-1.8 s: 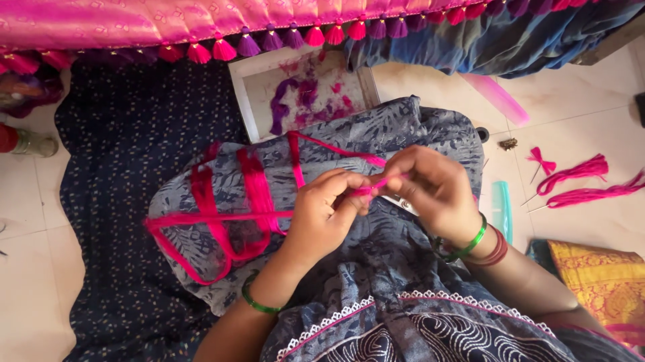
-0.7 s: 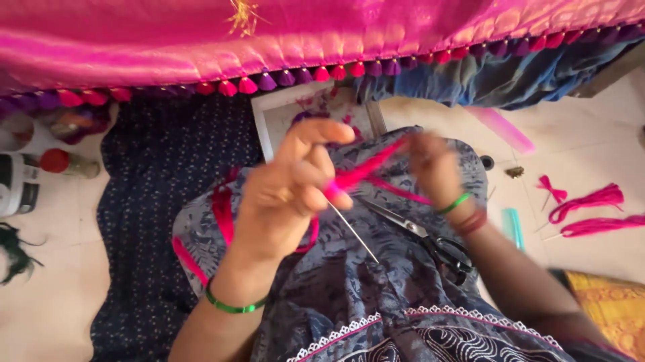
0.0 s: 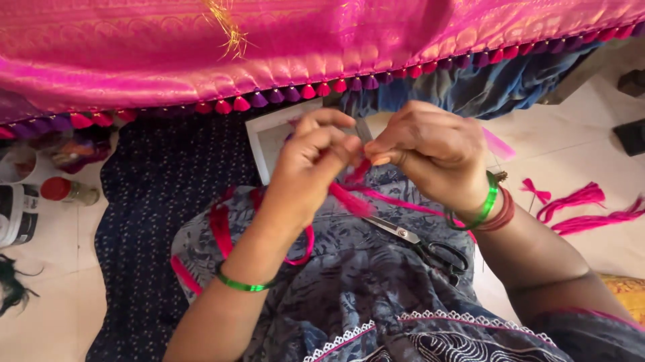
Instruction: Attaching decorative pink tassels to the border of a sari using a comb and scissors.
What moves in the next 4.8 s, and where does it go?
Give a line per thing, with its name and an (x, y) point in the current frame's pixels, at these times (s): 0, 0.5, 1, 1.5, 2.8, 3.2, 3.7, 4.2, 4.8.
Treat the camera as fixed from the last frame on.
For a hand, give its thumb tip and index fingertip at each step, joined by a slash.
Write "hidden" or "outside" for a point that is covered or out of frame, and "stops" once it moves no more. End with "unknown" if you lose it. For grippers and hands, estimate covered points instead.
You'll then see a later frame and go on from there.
teal comb: (503, 254) (503, 254) (503, 254) (503, 254) (503, 254) (503, 254) (502, 254) (476, 191) (504, 177)
pink thread bundle: (351, 186) (504, 172) outside (580, 241) stops
pink thread bundle: (307, 244) (307, 244) (307, 244) (307, 244) (303, 189) (408, 189) (408, 186) (372, 201) (362, 211)
left hand: (349, 139)/(355, 148) (391, 222)/(384, 213) (323, 201)/(320, 198) (256, 205)/(254, 202) (225, 226)/(217, 218) (345, 222)/(337, 219) (333, 217)/(326, 215) (301, 242)/(299, 239) (298, 253)/(296, 251)

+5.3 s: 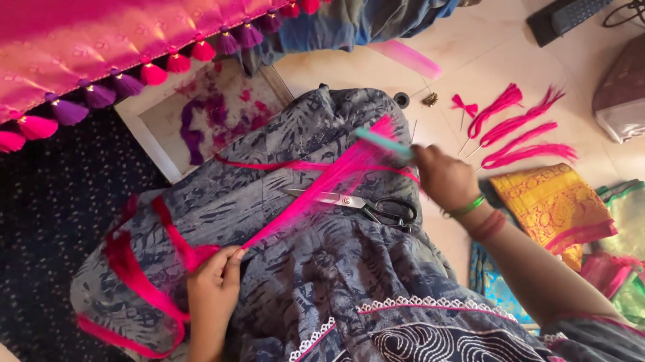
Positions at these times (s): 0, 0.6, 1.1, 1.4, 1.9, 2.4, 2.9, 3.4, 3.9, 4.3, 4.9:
black-handled scissors: (353, 201) (353, 201) (353, 201) (353, 201) (353, 201) (348, 204) (393, 215) (323, 216) (338, 198) (363, 214) (361, 212)
teal comb: (396, 147) (241, 300) (212, 277) (236, 255) (264, 200) stops
pink thread bundle: (297, 206) (200, 239) (61, 290) (174, 265) (183, 272) (212, 251) (178, 262) (165, 269) (139, 287) (162, 279) (185, 267)
left hand: (239, 252)/(237, 248) (170, 229)/(166, 223) outside (98, 303)/(62, 284) (293, 219)/(287, 212) (294, 207)/(289, 205) (271, 182)/(264, 184) (235, 173)/(234, 177) (227, 166)/(225, 172) (249, 162)/(241, 161) (275, 182)/(272, 180)
right hand: (422, 156)/(426, 147) (273, 256)/(249, 229) (258, 194)/(262, 208) (261, 200)/(261, 207) (302, 207)/(301, 210) (373, 216)/(370, 201) (418, 243)/(410, 229) (360, 259)/(354, 250) (362, 244)/(366, 232) (415, 225)/(403, 209) (422, 126)/(429, 117)

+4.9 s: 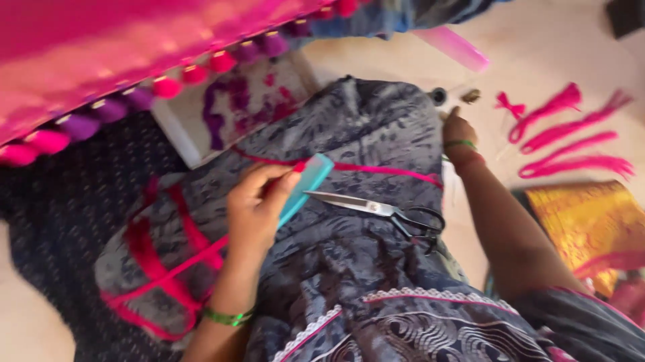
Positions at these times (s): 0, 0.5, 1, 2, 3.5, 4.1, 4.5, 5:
pink thread bundle: (207, 253) (199, 257) (179, 267) (185, 267) (203, 272) (199, 269) (199, 269) (282, 230)
sewing needle: hidden hidden (300, 191) (295, 205) hidden hidden hidden hidden
left hand: (294, 176)/(291, 173) (302, 179)/(303, 175) (283, 193)/(282, 186) (287, 200)/(285, 194) (301, 210)/(302, 206) (296, 214)/(295, 213) (293, 217)/(293, 212) (282, 228)/(285, 222)
right hand: (450, 121)/(458, 111) (422, 142)/(419, 132) (316, 193)/(305, 187) (302, 213)/(301, 203) (308, 189)/(300, 194) (323, 176)/(315, 174) (303, 227)/(300, 214) (359, 163)/(350, 159)

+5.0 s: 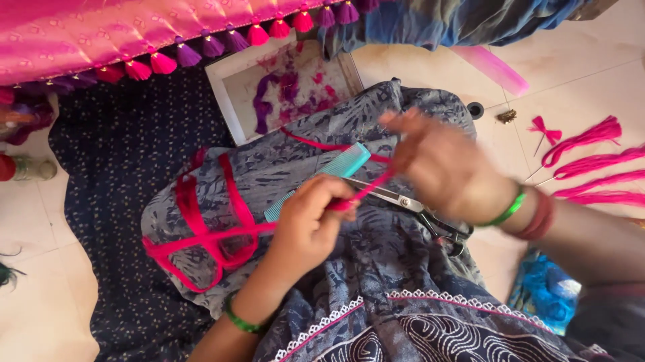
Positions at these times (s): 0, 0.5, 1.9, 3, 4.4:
pink thread bundle: (338, 205) (367, 174) (622, 174) hidden (585, 170)
pink thread bundle: (190, 206) (190, 206) (190, 206) (197, 187) (280, 186)
sewing needle: hidden (331, 256) hidden hidden (529, 188)
left hand: (337, 204)/(343, 198) (313, 233)/(319, 230) (289, 182)/(290, 170) (257, 181)/(229, 182) (372, 176)/(364, 175)
right hand: (422, 152)/(415, 146) (474, 95)/(461, 82) (565, 186)/(569, 190) (378, 107)/(377, 104) (386, 190)/(378, 161)

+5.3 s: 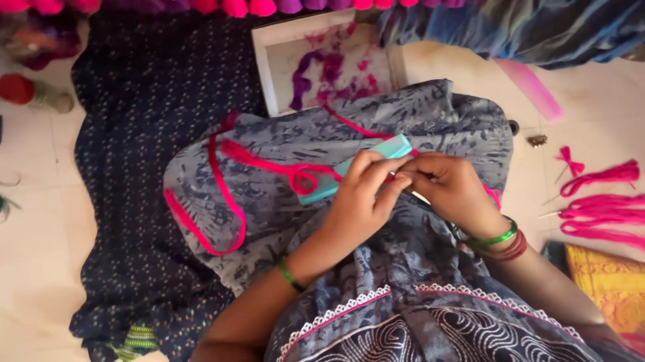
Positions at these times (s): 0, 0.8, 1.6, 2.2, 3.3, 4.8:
black-handled scissors: (420, 197) (434, 195) (417, 197) (436, 206) (422, 198) (422, 198)
pink thread bundle: (292, 173) (322, 159) (286, 164) (355, 149) (379, 139) (297, 162)
left hand: (405, 181)/(404, 157) (397, 163)/(396, 160) (350, 113)/(349, 114) (346, 111)/(340, 110) (356, 122)/(349, 120) (381, 156)/(381, 156)
right hand: (407, 177)/(404, 173) (456, 211)/(456, 200) (443, 248)/(433, 239) (443, 248)/(449, 231) (527, 185)/(525, 187) (403, 173)/(408, 155)

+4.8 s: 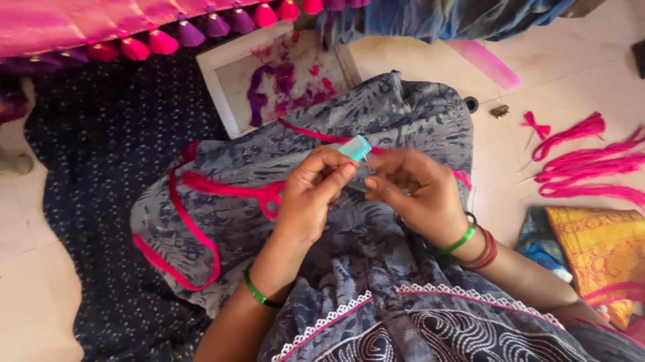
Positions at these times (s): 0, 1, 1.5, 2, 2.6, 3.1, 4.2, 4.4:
pink thread bundle: (262, 193) (272, 193) (273, 194) (274, 194) (274, 195) (273, 195) (365, 187) (357, 181)
sewing needle: (368, 166) (376, 183) (363, 187) (363, 192) (365, 198) hidden (352, 236) (348, 211)
left hand: (349, 170)/(349, 169) (360, 186)/(356, 181) (352, 186)/(353, 180) (354, 188)/(354, 186) (360, 193)/(360, 189) (368, 205)/(366, 199) (333, 212)/(336, 209) (340, 179)/(344, 185)
right hand: (372, 185)/(374, 166) (391, 180)/(380, 174) (372, 201)/(373, 196) (371, 206)/(373, 200) (371, 210)/(374, 198) (375, 191)/(372, 191) (448, 102)/(457, 78) (362, 208)/(356, 200)

